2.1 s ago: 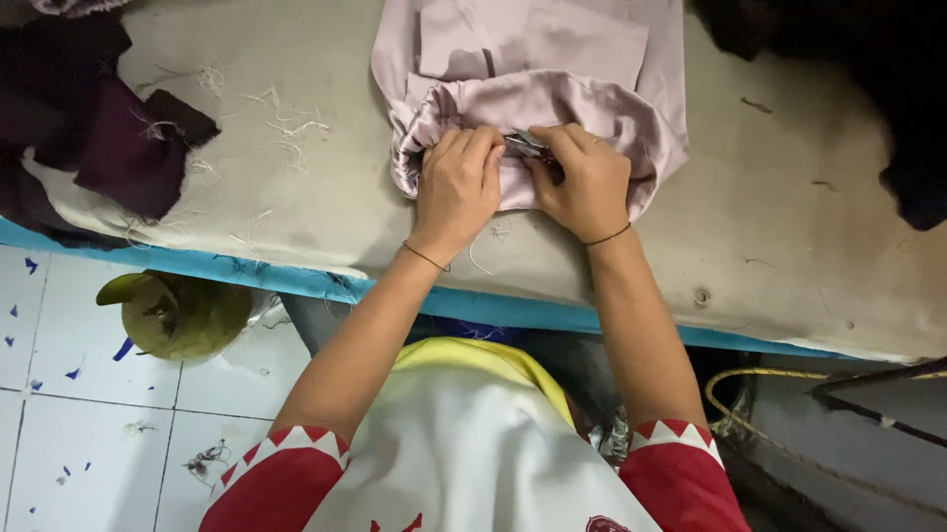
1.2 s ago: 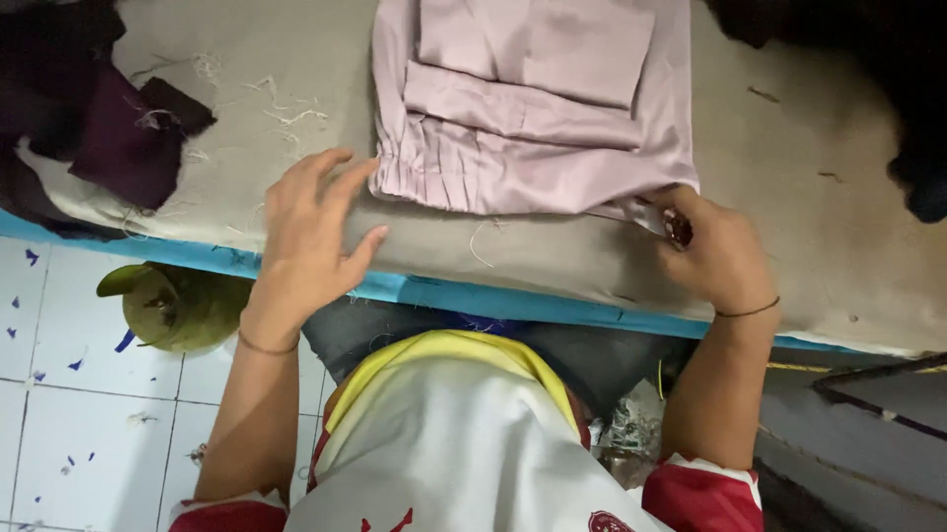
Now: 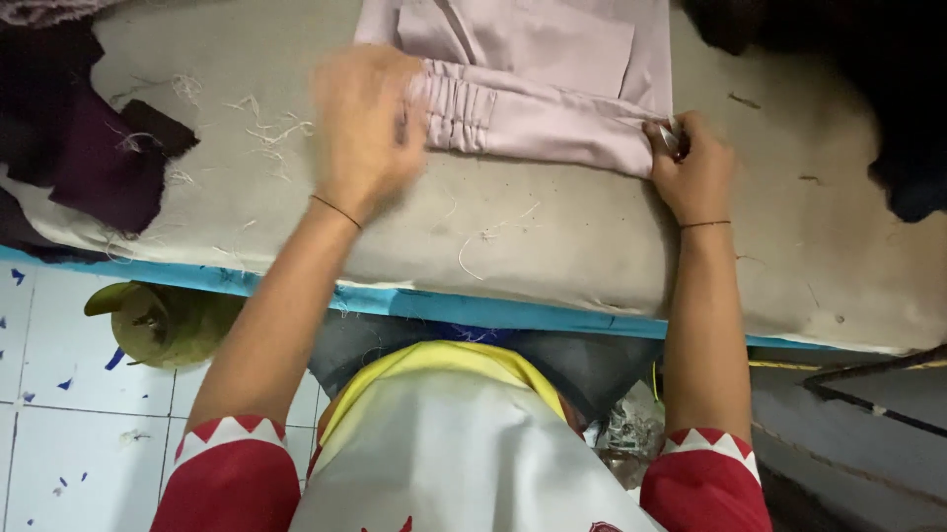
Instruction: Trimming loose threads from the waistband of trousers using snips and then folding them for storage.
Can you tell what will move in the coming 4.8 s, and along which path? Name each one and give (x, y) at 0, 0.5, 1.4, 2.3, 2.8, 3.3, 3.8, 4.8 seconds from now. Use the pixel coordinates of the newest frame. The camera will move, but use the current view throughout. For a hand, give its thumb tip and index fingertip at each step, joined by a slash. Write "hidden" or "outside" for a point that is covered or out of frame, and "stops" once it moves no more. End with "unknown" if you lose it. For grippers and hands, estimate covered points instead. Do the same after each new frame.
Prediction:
pale pink satin trousers: (521, 66) (517, 54) (513, 49) (512, 67) (515, 68) (511, 57) (513, 63) (515, 65)
red-handled thread snips: (670, 140) hidden hidden hidden (626, 114) (657, 126) (652, 60) (666, 136)
left hand: (418, 94)/(414, 61) (467, 113)/(466, 117) (568, 170)/(570, 142) (348, 193)/(368, 178) (430, 106)/(418, 70) (407, 161)/(404, 130) (417, 92)/(426, 69) (407, 172)/(426, 126)
right hand: (650, 129)/(670, 135) (601, 124)/(598, 78) (655, 125)/(655, 111) (680, 245)/(660, 228) (589, 126)/(602, 110) (617, 153)/(607, 135) (610, 82)/(617, 57) (625, 148)/(607, 128)

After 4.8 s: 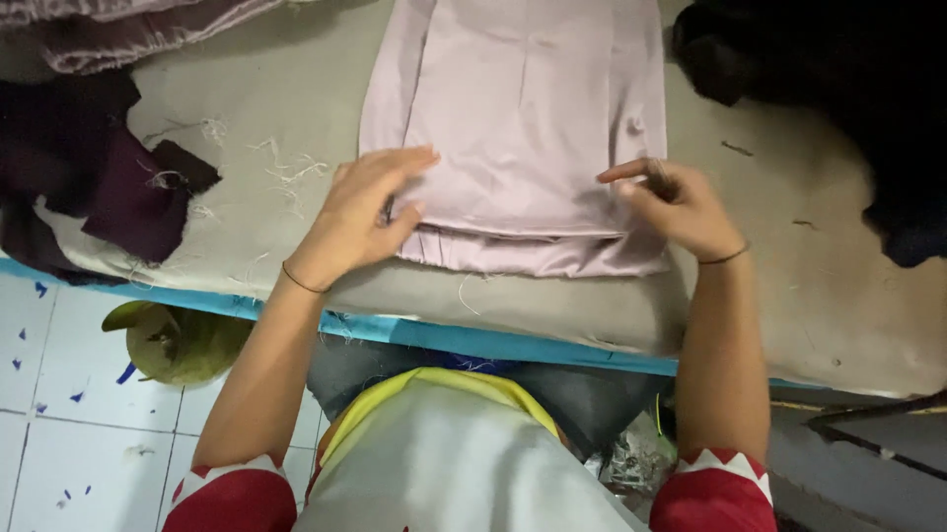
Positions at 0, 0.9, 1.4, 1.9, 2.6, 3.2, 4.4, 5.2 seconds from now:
pale pink satin trousers: (518, 118) (528, 80) (528, 57) outside (515, 100) (517, 119) (506, 109) outside
red-handled thread snips: (660, 185) (710, 221) outside outside (634, 218) (691, 70) (623, 202) (474, 14)
left hand: (415, 212)/(433, 172) (392, 220)/(401, 196) outside outside (427, 189)/(433, 180) (413, 18)/outside (439, 178)/(404, 155) outside
right hand: (622, 195)/(604, 175) (661, 225)/(694, 235) outside outside (618, 228)/(616, 198) (656, 64)/(672, 60) (580, 212)/(615, 215) unknown

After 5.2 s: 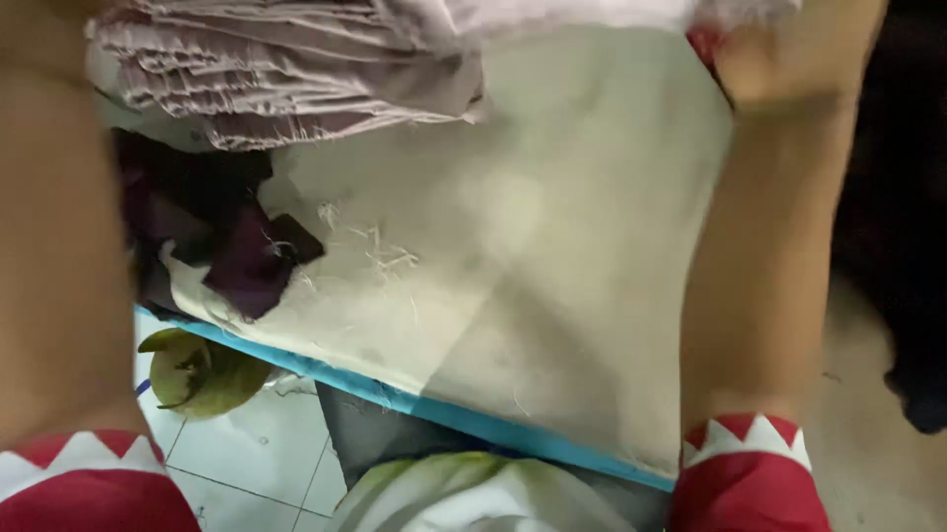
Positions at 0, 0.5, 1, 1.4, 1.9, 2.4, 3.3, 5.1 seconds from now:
pale pink satin trousers: (570, 15) outside outside stops
red-handled thread snips: (570, 170) (494, 46) (614, 154) (615, 161) (533, 144) (417, 48) (512, 161) (553, 164)
left hand: (225, 28)/(232, 54) outside (383, 26)/(400, 4) (412, 18)/(419, 17) (383, 45)/(377, 56) (382, 51)/(389, 64) (186, 67)/(227, 113) unknown

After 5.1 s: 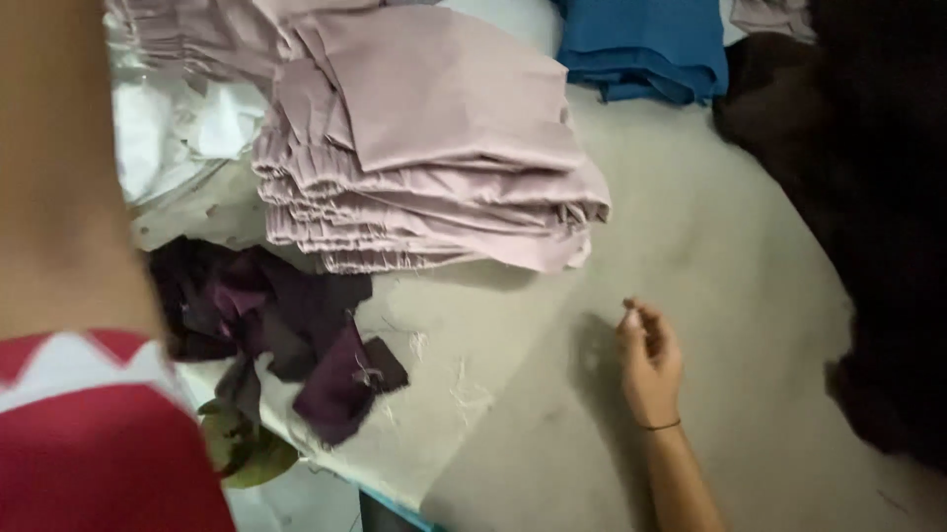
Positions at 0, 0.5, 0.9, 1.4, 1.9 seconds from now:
red-handled thread snips: (645, 332) (926, 495) outside (822, 327) (835, 337)
bundle of folded pink trousers: (222, 33) (533, 253) (790, 436) (732, 295) (752, 288)
right hand: (633, 318)/(624, 306) outside/(943, 475) (925, 504)/(894, 523) (791, 320)/(824, 331) (791, 323)/(833, 310)

